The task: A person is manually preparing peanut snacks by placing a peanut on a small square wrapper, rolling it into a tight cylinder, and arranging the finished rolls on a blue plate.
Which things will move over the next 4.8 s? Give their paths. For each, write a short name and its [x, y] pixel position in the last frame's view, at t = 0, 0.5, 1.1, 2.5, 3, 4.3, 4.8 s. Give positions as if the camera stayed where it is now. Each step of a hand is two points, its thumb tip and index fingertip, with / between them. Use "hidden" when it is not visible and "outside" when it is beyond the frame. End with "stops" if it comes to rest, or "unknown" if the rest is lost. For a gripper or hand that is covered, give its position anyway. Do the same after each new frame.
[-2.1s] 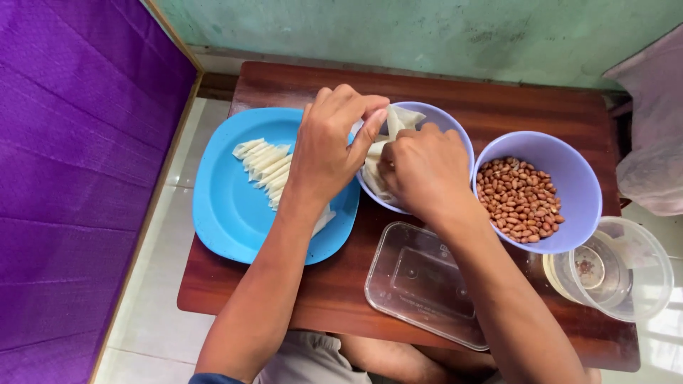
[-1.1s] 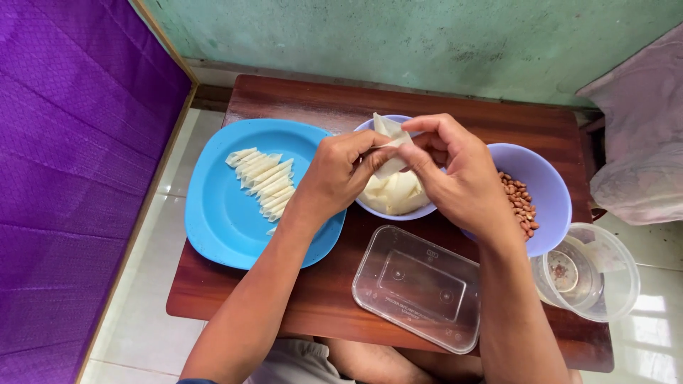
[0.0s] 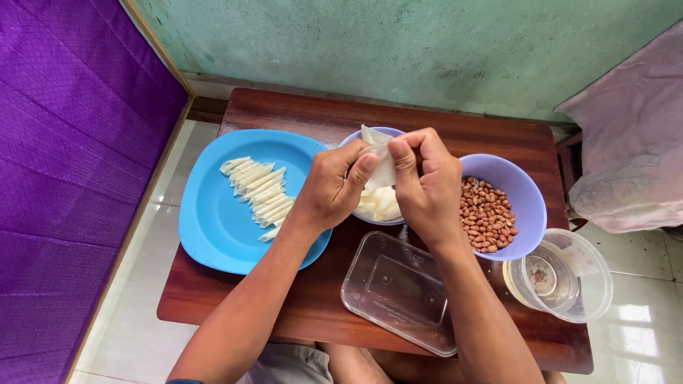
small white square wrapper: [380, 166] [379, 165] [380, 168] [459, 238] [451, 258] [450, 335] [439, 342]
left hand: [373, 154]/[375, 173] [366, 148]/[370, 183] [380, 152]/[379, 168] [426, 222]/[383, 229] [446, 240]/[422, 249] [408, 313]/[417, 306] [413, 314]/[418, 310]
right hand: [393, 139]/[389, 152] [401, 145]/[390, 166] [398, 151]/[388, 137] [488, 214]/[474, 199] [470, 229]/[470, 217] [465, 300]/[451, 284] [449, 306]/[434, 291]

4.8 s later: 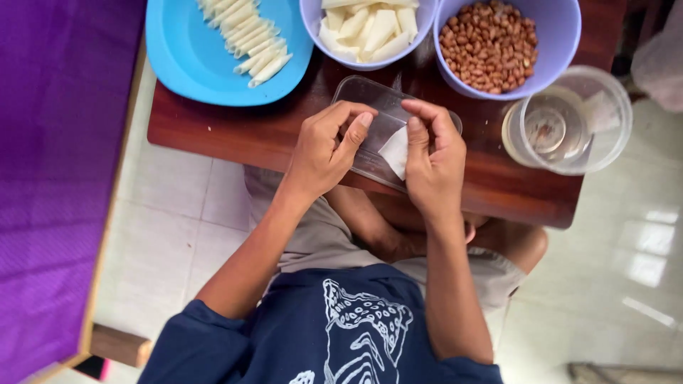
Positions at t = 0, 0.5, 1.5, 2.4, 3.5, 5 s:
small white square wrapper: [396, 151] [359, 124] [375, 109] [360, 116] [361, 100] [377, 118]
left hand: [368, 116]/[378, 117] [355, 120]/[357, 124] [367, 104]/[371, 109] [362, 103]/[371, 99] [358, 84]/[373, 61] [370, 122]/[374, 115]
right hand: [412, 116]/[401, 101] [375, 101]/[382, 86] [395, 100]/[389, 87] [381, 104]/[377, 87] [390, 100]/[397, 85] [382, 131]/[384, 130]

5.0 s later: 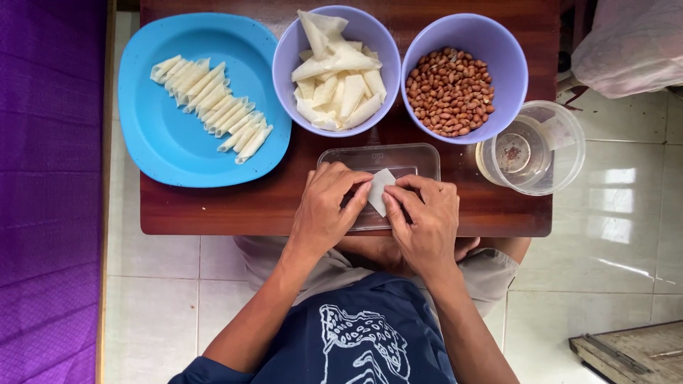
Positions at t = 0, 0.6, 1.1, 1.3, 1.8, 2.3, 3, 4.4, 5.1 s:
left hand: [371, 187]/[373, 179] [418, 100]/[430, 90] [411, 114]/[421, 99] [392, 190]/[402, 176] [373, 211]/[375, 208] [372, 210]/[373, 208] [373, 211]/[373, 208] [371, 207]/[369, 205] [370, 204]/[368, 202]
right hand: [383, 193]/[385, 190] [454, 83]/[451, 80] [445, 85]/[447, 86] [427, 194]/[417, 177] [382, 212]/[381, 208] [383, 216]/[381, 210] [382, 209]/[384, 207] [382, 209]/[380, 204] [379, 204]/[378, 200]

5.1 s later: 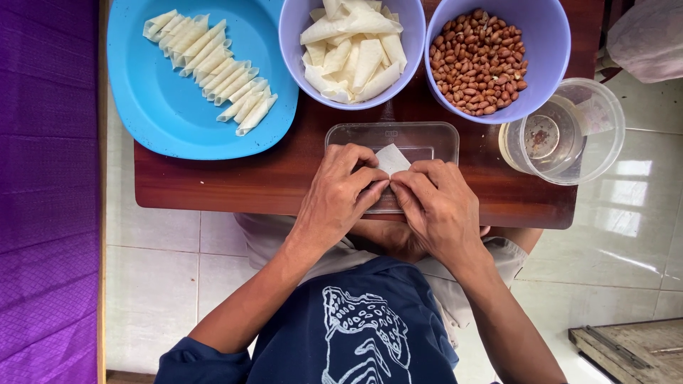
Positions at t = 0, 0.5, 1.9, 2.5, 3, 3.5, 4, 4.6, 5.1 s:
left hand: [386, 182]/[383, 179] [385, 180]/[385, 178] [388, 173]/[385, 171] [388, 172]/[389, 165] [389, 171]/[390, 166] [387, 167]/[389, 163] [381, 165]/[384, 155] [383, 179]/[381, 165] [390, 183]/[382, 176]
right hand: [396, 182]/[394, 177] [393, 179]/[394, 175] [396, 173]/[398, 173] [398, 168]/[399, 167] [398, 166]/[400, 166] [399, 164]/[400, 164] [395, 161]/[399, 158] [400, 165]/[396, 164] [401, 174]/[391, 181]

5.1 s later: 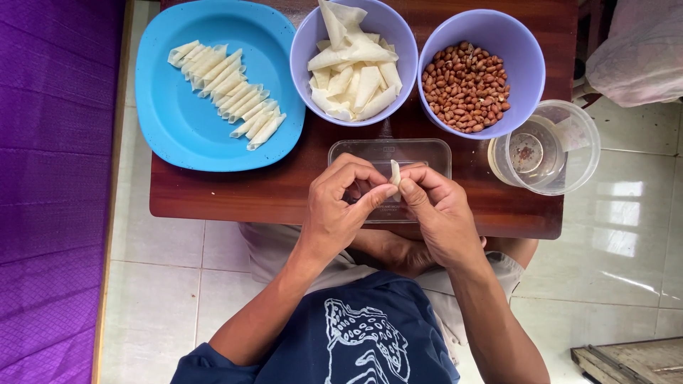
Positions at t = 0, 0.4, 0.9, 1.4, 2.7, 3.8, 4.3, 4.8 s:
small white square wrapper: [395, 178] [391, 188] [385, 189] [384, 186] [406, 197] [449, 181] [421, 190] [403, 194]
left hand: [393, 189]/[386, 183] [393, 200]/[392, 188] [391, 200]/[387, 190] [394, 199]/[386, 194] [390, 190]/[390, 185] [405, 204]/[406, 209] [405, 191]/[410, 173] [401, 195]/[401, 175]
right hand: [403, 183]/[393, 190] [395, 185]/[395, 207] [398, 198]/[398, 218] [399, 206]/[391, 191] [411, 207]/[405, 207] [448, 185]/[435, 189] [421, 194]/[415, 195] [405, 202]/[401, 201]

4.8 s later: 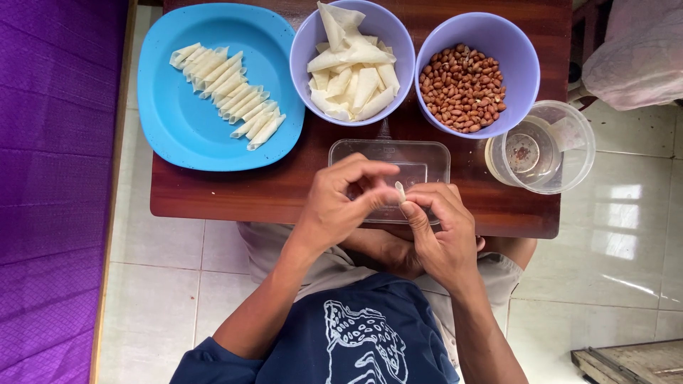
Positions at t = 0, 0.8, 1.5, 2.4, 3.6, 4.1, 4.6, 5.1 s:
small white square wrapper: [401, 194] [390, 176] [236, 113] [150, 46] [159, 47] stops
small white square wrapper: hidden hidden hidden hidden hidden [338, 92] [326, 148] [395, 187]
left hand: [399, 195]/[399, 175] [365, 199]/[367, 204] [144, 167]/[156, 163] [133, 58]/[128, 49] [130, 72]/[125, 57] [255, 106]/[261, 96] [309, 142]/[318, 141] [381, 187]/[383, 190]
right hand: [403, 203]/[399, 202] [387, 182]/[375, 183] [223, 127]/[218, 120] [138, 32]/[156, 33] [221, 23]/[200, 9] [343, 99]/[344, 92] [346, 152]/[336, 134] [413, 182]/[414, 156]

